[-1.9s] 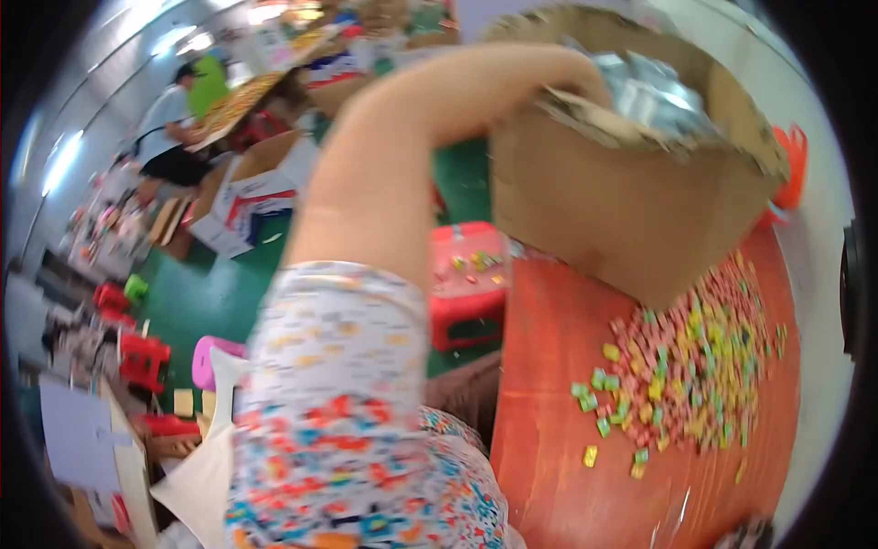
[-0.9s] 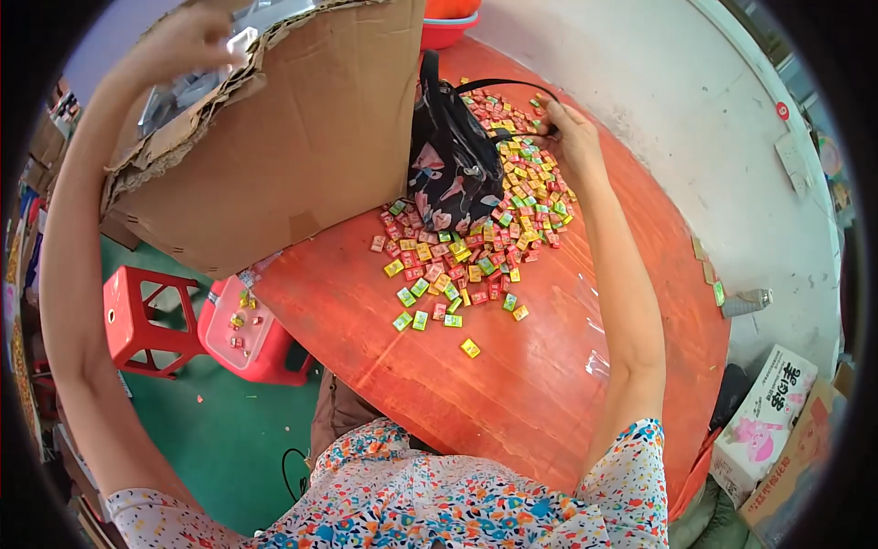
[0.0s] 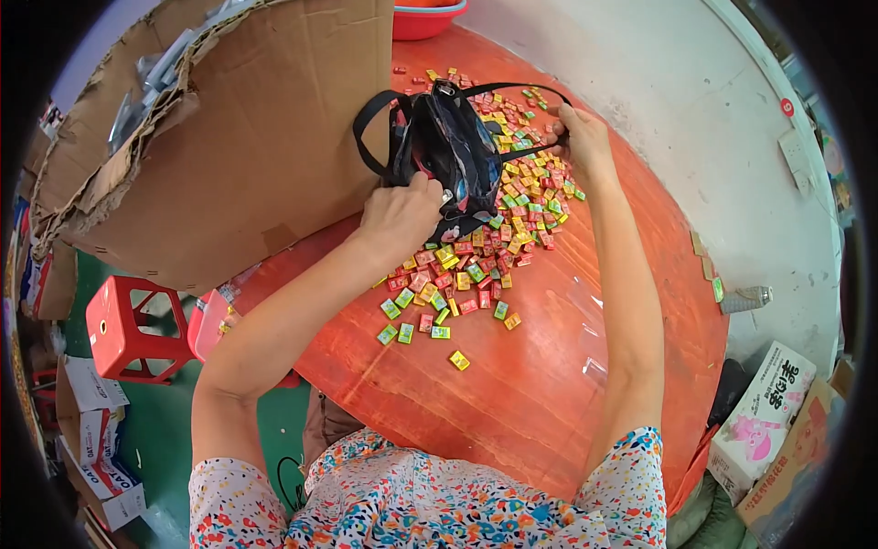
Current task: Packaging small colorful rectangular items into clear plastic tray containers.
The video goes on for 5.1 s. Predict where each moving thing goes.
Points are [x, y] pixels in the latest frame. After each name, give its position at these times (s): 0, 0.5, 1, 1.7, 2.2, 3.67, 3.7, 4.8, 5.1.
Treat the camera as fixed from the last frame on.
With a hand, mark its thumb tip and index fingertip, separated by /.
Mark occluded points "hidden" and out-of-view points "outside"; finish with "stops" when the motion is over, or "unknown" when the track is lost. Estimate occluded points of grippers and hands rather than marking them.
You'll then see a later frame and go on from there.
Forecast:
black floral handbag: [444, 158] [441, 159] [439, 170] [445, 162] [445, 162] [474, 156] [477, 154] [510, 237] hidden
left hand: [428, 216]/[421, 199] [426, 210]/[429, 199] [430, 223]/[439, 189] [460, 205]/[453, 206] [466, 202]/[460, 200] [493, 194]/[480, 204] [495, 192]/[482, 202] [498, 235]/[491, 218] [491, 247]/[512, 226]
right hand: [561, 103]/[547, 110] [456, 167]/[456, 167] [427, 160]/[431, 153] [496, 186]/[490, 180] [459, 109]/[456, 91] [509, 148]/[500, 139] [516, 160]/[506, 153] [257, 9]/outside [266, 33]/[244, 18]

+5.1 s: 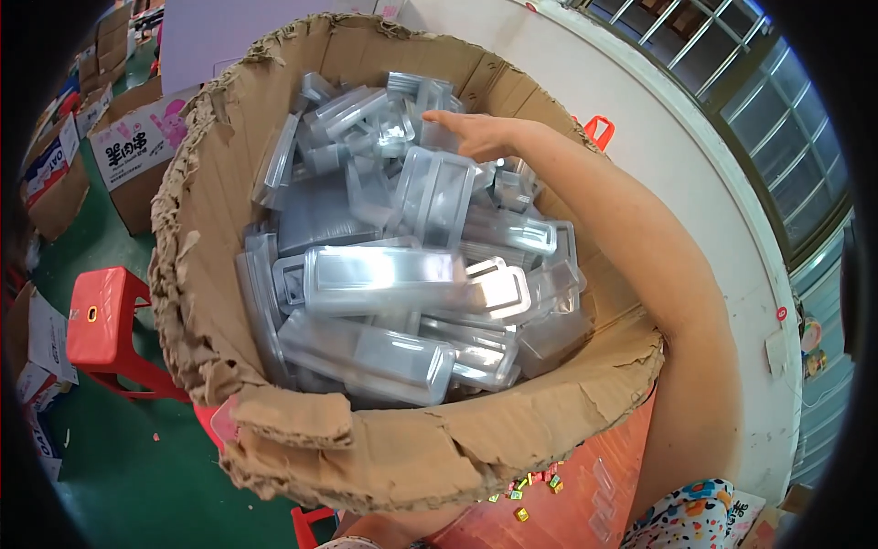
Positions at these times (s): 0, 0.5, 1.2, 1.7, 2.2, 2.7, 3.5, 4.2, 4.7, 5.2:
black floral handbag: hidden hidden hidden hidden hidden hidden hidden [551, 381] [564, 287] [537, 332]
thick stack of clear plastic trays: [316, 211] [316, 211] [316, 211] [316, 211] [316, 211] [304, 204] [559, 110] [573, 307] [609, 302] [560, 318]
shiny stack of clear plastic trays: [383, 279] [383, 279] [348, 273] [393, 116] [455, 147] stops
left hand: [545, 425]/[569, 415] [568, 425]/[573, 403] outside outside outside [423, 543]/[431, 535] [524, 422]/[528, 410] [553, 403]/[542, 403] [574, 319]/[566, 323] [535, 329]/[521, 325]
right hand: [451, 161]/[427, 118] [479, 161]/[485, 140] [399, 310]/[356, 223] [428, 180]/[411, 129] [328, 215]/[313, 142] [321, 242]/[279, 203] [615, 57]/[602, 33] [583, 310]/[589, 314] [615, 313]/[614, 311] [578, 324]/[577, 326]

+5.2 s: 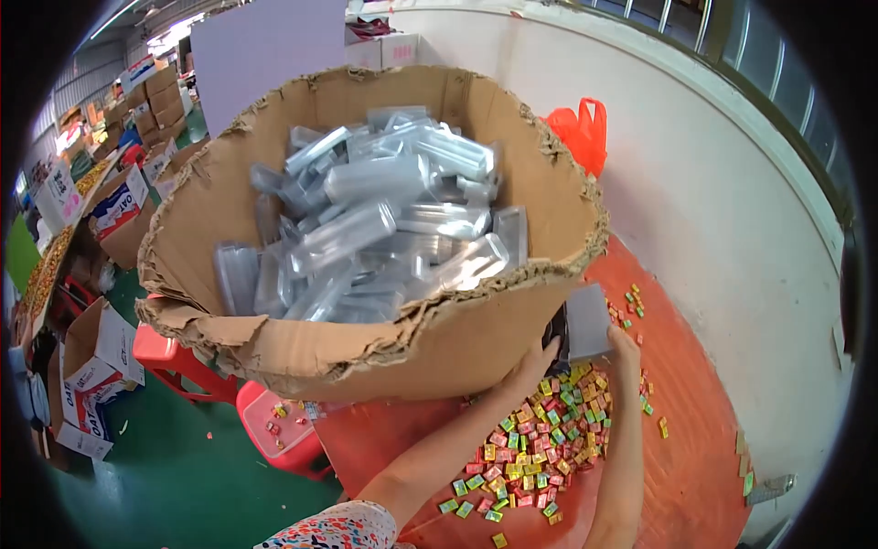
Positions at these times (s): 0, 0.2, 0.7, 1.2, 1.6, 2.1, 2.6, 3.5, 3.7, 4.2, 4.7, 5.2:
black floral handbag: [556, 336] [558, 320] [545, 296] [559, 307] [558, 312] [556, 310] [564, 315] [559, 322] [553, 313] [560, 313] [563, 316] [568, 309]
thick stack of clear plastic trays: [587, 321] [593, 317] [633, 323] [608, 292] [588, 285] [574, 296] [569, 292] hidden hidden hidden hidden hidden
thin stack of clear plastic trays: hidden hidden hidden hidden hidden hidden [639, 341] [611, 374] [611, 374] [611, 374] [611, 363] [611, 312]
left hand: [553, 333]/[538, 330] [561, 330]/[547, 330] [553, 330]/[545, 328] [558, 323]/[550, 328] [561, 325]/[551, 321] [555, 320]/[547, 320] [555, 321]/[546, 320] [571, 273]/[564, 243] [576, 305]/[576, 285] [586, 312]/[591, 285] [558, 318]/[542, 310] [572, 306]/[563, 303]
right hand: [608, 327]/[610, 330] [598, 321]/[597, 306] [635, 354]/[606, 313] [590, 302]/[617, 287] [581, 320]/[632, 261] [567, 353]/[594, 293] [619, 372]/[657, 340] [584, 276]/[581, 267] [591, 275]/[586, 272] [629, 271]/[632, 258] [593, 391]/[630, 360] [606, 337]/[639, 292]

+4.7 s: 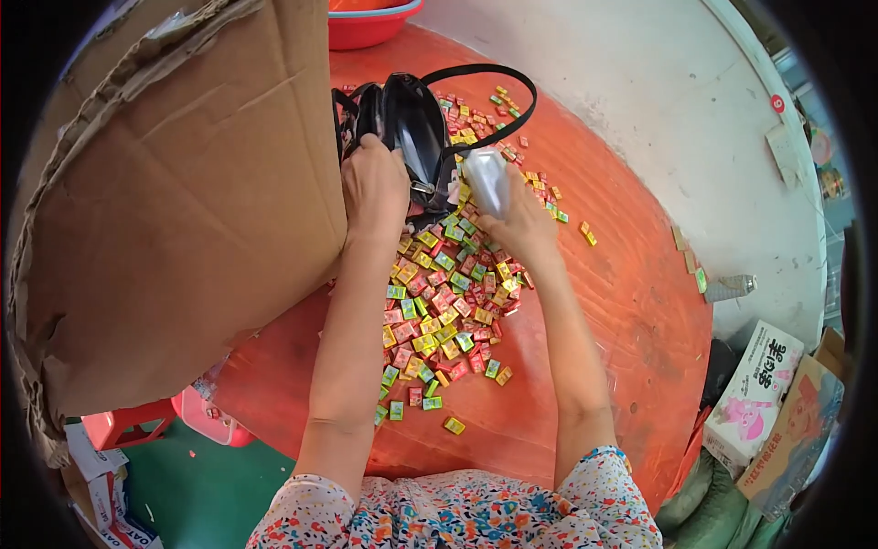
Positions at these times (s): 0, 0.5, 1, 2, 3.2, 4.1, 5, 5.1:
black floral handbag: [405, 148] [402, 138] [418, 132] [395, 144] [558, 326] [544, 335] [549, 346] [548, 346]
thick stack of clear plastic trays: hidden hidden hidden [394, 116] [581, 302] [568, 317] [578, 339] [578, 339]
thin stack of clear plastic trays: [487, 184] [447, 119] [440, 118] [393, 116] [584, 307] [569, 320] [578, 339] [578, 339]
left hand: [398, 154]/[375, 152] [405, 133]/[394, 133] [420, 130]/[411, 132] [418, 158]/[413, 148] [570, 388]/[565, 346] [557, 258]/[541, 244] [537, 425]/[542, 416] [540, 422]/[540, 402]
right hand: [479, 221]/[513, 173] [460, 155]/[491, 87] [435, 124]/[454, 87] [461, 81]/[452, 100] [709, 306]/[678, 327] [689, 361]/[696, 353] [571, 376]/[575, 372] [569, 374]/[574, 370]

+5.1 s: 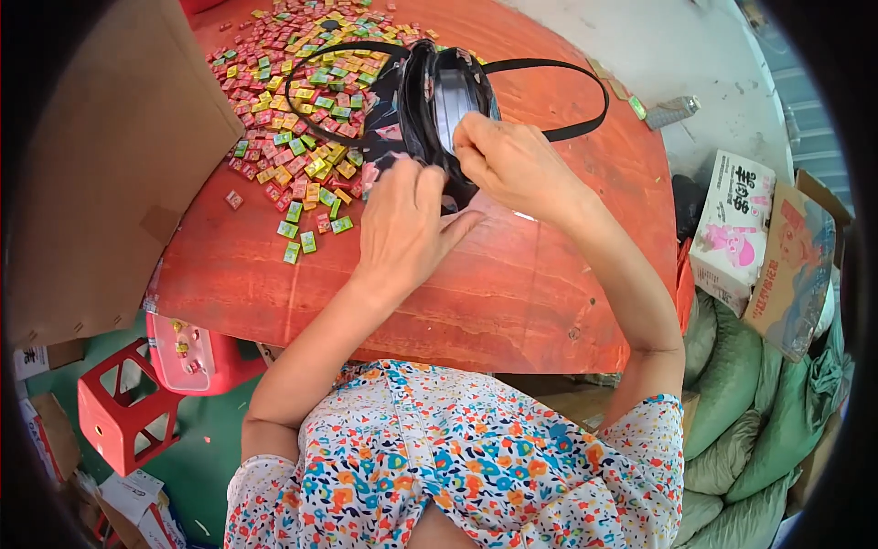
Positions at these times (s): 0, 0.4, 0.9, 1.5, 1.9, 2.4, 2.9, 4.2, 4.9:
black floral handbag: [431, 124] [421, 111] [412, 106] [400, 142] [424, 135] [431, 156] [408, 195] [404, 225] [406, 221]
left hand: [463, 215]/[444, 180] [433, 166]/[413, 144] [438, 155]/[412, 162] [416, 170]/[375, 148] [418, 177]/[413, 182] [419, 209]/[417, 213] [396, 257]/[393, 260] [395, 308]/[396, 307] [396, 306]/[397, 303]
right hand: [468, 148]/[473, 144] [439, 120]/[452, 117] [433, 105]/[451, 105] [427, 121]/[431, 126] [458, 114]/[474, 113] [467, 132]/[479, 132] [430, 216]/[428, 188] [440, 224]/[450, 220] [437, 241]/[425, 218]

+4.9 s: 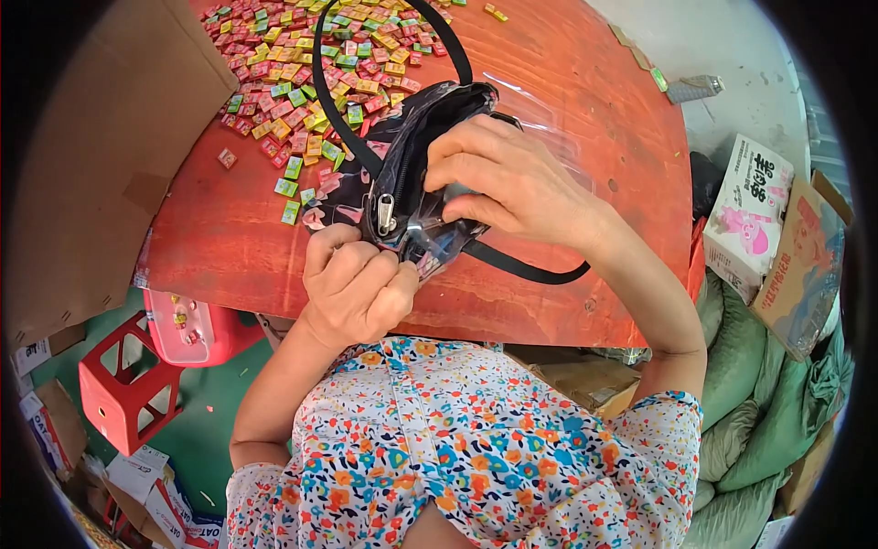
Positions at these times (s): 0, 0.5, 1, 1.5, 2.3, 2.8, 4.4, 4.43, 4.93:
black floral handbag: [418, 176] [426, 177] [429, 175] [425, 168] [447, 181] [440, 186] [616, 27] [615, 23] [607, 26]
single clear plastic tray: [446, 203] [528, 62] hidden hidden hidden hidden [518, 77] stops
left hand: [405, 271]/[407, 269] [402, 270]/[404, 270] [409, 271]/[405, 269] [412, 273]/[414, 268] [416, 277]/[415, 278] [425, 271]/[347, 188] [384, 303]/[380, 269] [386, 304]/[380, 270] [370, 306]/[364, 275]
right hand: [453, 198]/[441, 173] [546, 83]/[544, 56] [562, 38]/[572, 22] [448, 253]/[432, 225] [529, 105]/[532, 85] [503, 190]/[488, 81] [611, 3]/[609, 4] outside [575, 23]/[586, 27]

